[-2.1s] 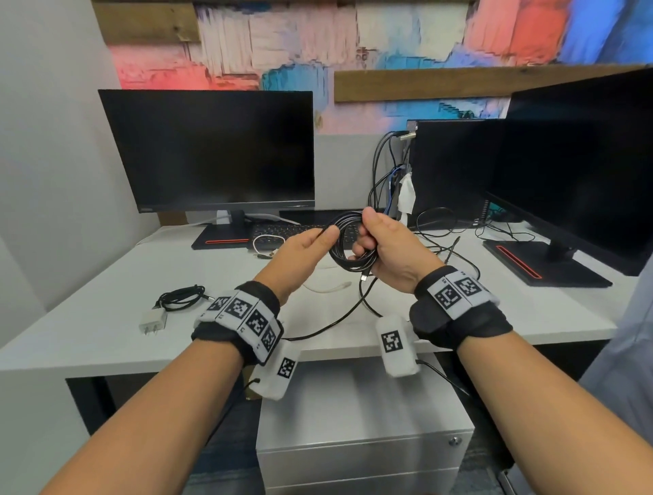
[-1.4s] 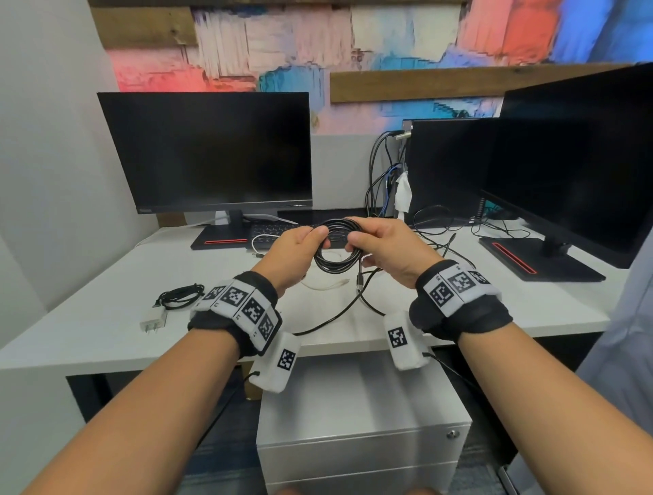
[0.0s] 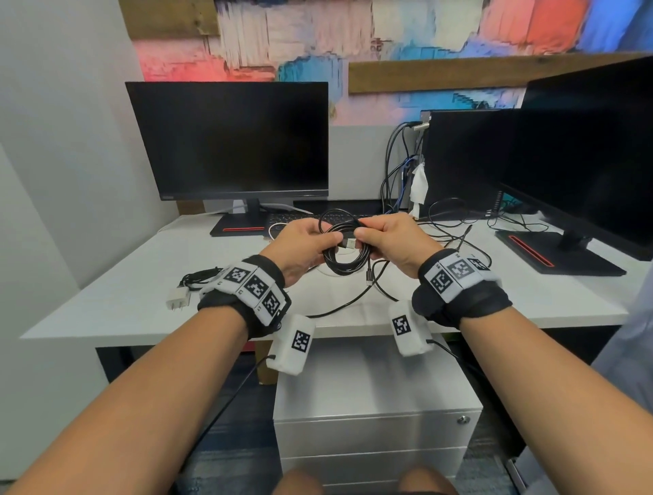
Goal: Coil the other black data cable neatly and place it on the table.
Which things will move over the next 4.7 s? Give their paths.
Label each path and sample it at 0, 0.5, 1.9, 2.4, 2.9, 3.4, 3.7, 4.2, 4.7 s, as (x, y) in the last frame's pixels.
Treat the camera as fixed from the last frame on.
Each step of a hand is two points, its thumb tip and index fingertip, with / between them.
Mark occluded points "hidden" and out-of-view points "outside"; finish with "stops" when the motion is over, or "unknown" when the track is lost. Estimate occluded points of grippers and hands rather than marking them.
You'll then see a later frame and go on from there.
black data cable: (346, 248) (330, 245) (315, 237) (304, 248) (303, 250) (300, 247) (297, 250) (298, 251) (303, 250)
left hand: (340, 235)/(340, 231) (331, 260)/(331, 254) (298, 261)/(304, 242) (292, 261)/(293, 248) (294, 252)/(278, 234) (286, 250)/(269, 236) (287, 254)/(294, 243) (288, 260)/(283, 240) (294, 261)/(304, 251)
right hand: (356, 232)/(344, 231) (339, 229)/(332, 231) (329, 226)/(323, 225) (316, 237)/(313, 234) (318, 243)/(320, 230) (303, 259)/(305, 255) (305, 255)/(308, 259) (306, 257)/(307, 258) (307, 264)/(310, 264)

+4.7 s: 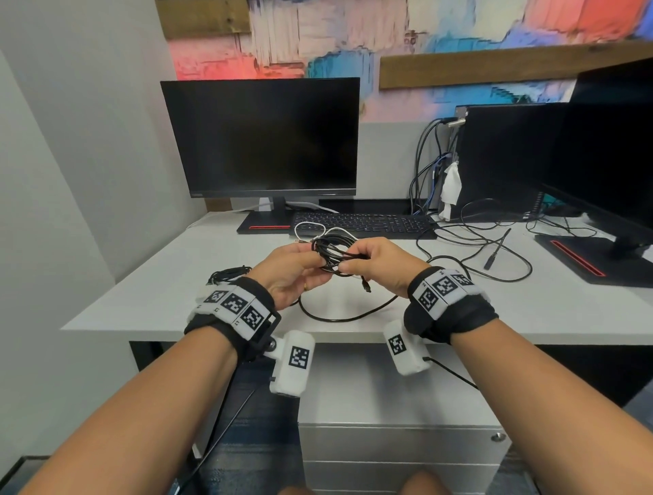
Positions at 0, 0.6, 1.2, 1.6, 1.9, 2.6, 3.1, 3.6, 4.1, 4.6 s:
black data cable: (334, 253) (328, 251) (328, 252) (324, 254) (323, 264) (324, 267) (320, 270) (312, 269) (292, 260) (284, 266)
left hand: (325, 264)/(336, 254) (320, 262)/(318, 251) (321, 265)/(318, 256) (317, 275)/(312, 265) (314, 278)/(312, 262) (322, 261)/(326, 269) (307, 272)/(308, 271) (292, 277)/(297, 277) (270, 301)/(263, 282) (271, 302)/(262, 284)
right hand: (337, 267)/(341, 267) (324, 273)/(329, 274) (322, 270)/(325, 274) (325, 271)/(332, 279) (327, 279)/(330, 285) (325, 279)/(331, 286) (323, 273)/(321, 275) (324, 267)/(326, 253) (308, 259)/(306, 252) (296, 266)/(293, 260)

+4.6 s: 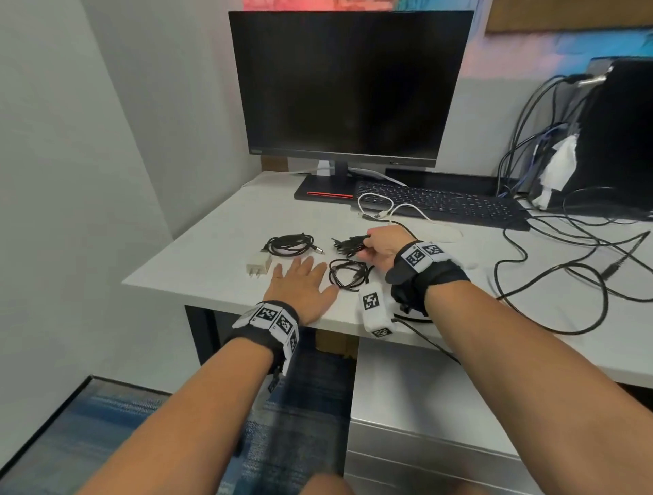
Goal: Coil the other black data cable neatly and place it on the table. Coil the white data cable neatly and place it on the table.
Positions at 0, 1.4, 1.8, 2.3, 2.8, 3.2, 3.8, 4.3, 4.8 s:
black data cable: (351, 245) (373, 246) stops
white data cable: (392, 211) (392, 211) (392, 211) (413, 216) (436, 230) (488, 223) (510, 227) (479, 252) (497, 217)
left hand: (335, 284)/(324, 261) (424, 319)/(417, 288) (441, 317)/(416, 281) (439, 353)/(416, 281) (438, 349)/(409, 277) (440, 348)/(405, 279) (442, 334)/(399, 307) (457, 320)/(420, 273) (466, 314)/(404, 273)
right hand: (365, 246)/(360, 238) (486, 334)/(477, 334) (478, 283)/(482, 281) (477, 272)/(470, 268) (492, 261)/(502, 276) (550, 203)/(551, 208) (572, 182)/(555, 196) (542, 292)/(559, 307) (611, 209)/(611, 203)

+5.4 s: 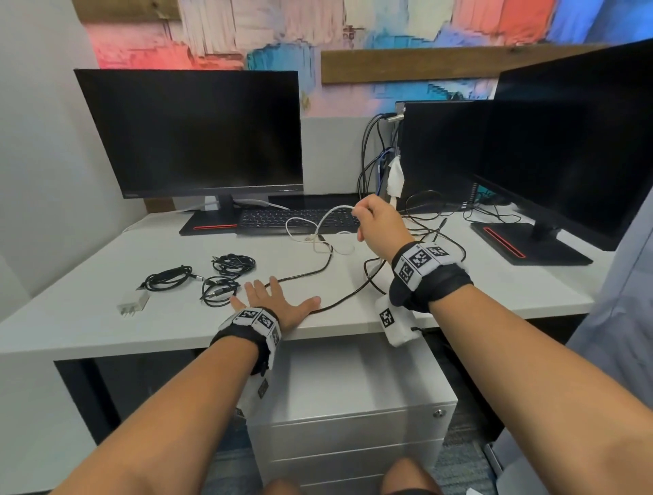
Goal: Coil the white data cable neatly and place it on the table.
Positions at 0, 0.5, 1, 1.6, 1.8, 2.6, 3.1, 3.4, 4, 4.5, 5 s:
white data cable: (318, 229) (316, 219) (329, 235) (313, 227) (312, 223) (324, 209) (377, 180) (378, 185) (323, 192) (267, 215) (276, 201)
long thick black cable: (349, 296) (349, 296) (349, 296) (349, 296) (349, 296) (349, 296) (304, 306) (303, 283) (284, 283) (245, 289) (283, 271)
left hand: (318, 297)/(270, 277) (307, 212)/(312, 218) (315, 253)/(319, 253) (298, 238)/(309, 220) (296, 228)/(304, 208) (270, 251)/(292, 211) (282, 212)/(305, 206) (303, 191)/(328, 172) (303, 168)/(325, 151) (265, 161)/(276, 147) (276, 252)/(270, 256)
right hand: (361, 204)/(354, 213) (346, 200)/(338, 207) (372, 181)/(366, 174) (360, 234)/(345, 226) (333, 230)/(347, 249) (360, 186)/(345, 189) (371, 185)/(355, 193) (369, 197)/(354, 205) (309, 203)/(313, 213) (283, 197)/(281, 204) (307, 161)/(303, 167)

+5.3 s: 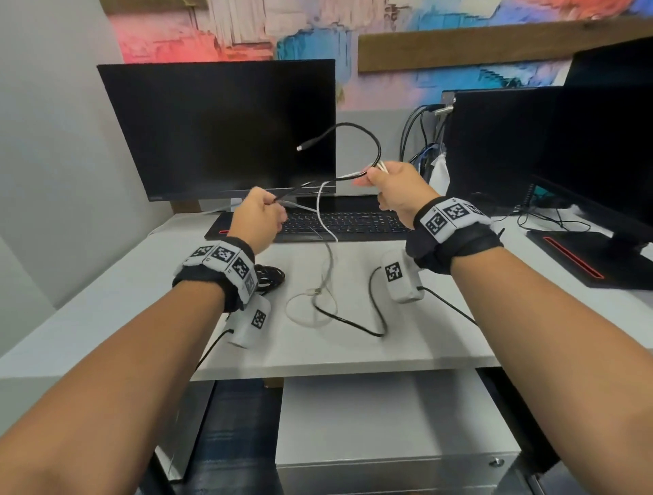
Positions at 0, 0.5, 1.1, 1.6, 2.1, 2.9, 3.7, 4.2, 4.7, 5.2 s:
white data cable: (324, 223) (365, 218) (384, 202) (428, 201) (424, 230) (435, 202) (412, 237) (421, 208) (438, 212) (409, 232)
long thick black cable: (326, 276) (343, 279) (365, 318) stops
left hand: (274, 206)/(279, 205) (281, 244)/(266, 226) (356, 196)/(359, 172) (383, 247)/(391, 253) (379, 222)/(383, 223) (377, 261)/(397, 250) (370, 219)/(369, 226) (366, 236)/(377, 219) (370, 289)/(378, 285) (364, 229)/(367, 237)
right hand: (370, 170)/(361, 180) (404, 179)/(392, 184) (399, 190)/(392, 204) (450, 142)/(434, 148) (435, 215)/(428, 227) (464, 160)/(443, 179) (420, 228)/(411, 246) (445, 172)/(441, 199) (457, 163)/(435, 178) (403, 231)/(407, 258)

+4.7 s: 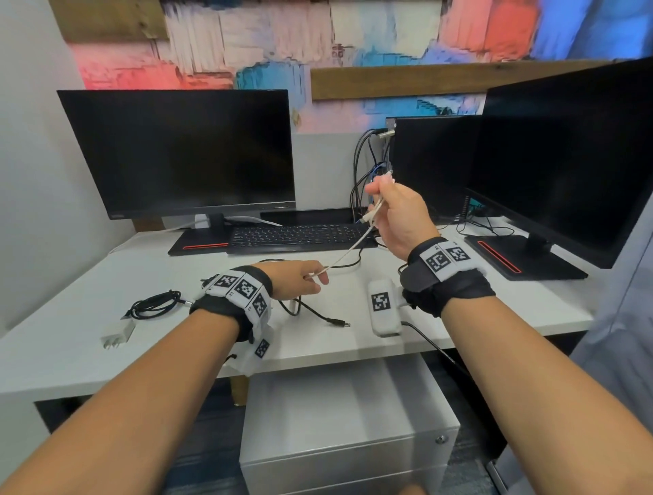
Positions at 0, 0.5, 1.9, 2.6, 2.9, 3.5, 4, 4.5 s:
white data cable: (371, 218) (350, 237) (333, 249) (323, 250) (324, 256) (322, 263) (300, 245) (255, 260)
left hand: (320, 288)/(328, 285) (311, 235)/(315, 242) (309, 241)/(317, 246) (315, 244)/(311, 244) (322, 265)/(324, 269) (299, 259)/(296, 251) (277, 262)/(278, 256) (237, 273)/(235, 272)
right hand: (382, 178)/(365, 191) (345, 236)/(349, 258) (349, 235)/(343, 245) (340, 237)/(331, 240) (336, 234)/(329, 236) (337, 247)/(328, 249) (317, 234)/(309, 233) (272, 252)/(268, 250)

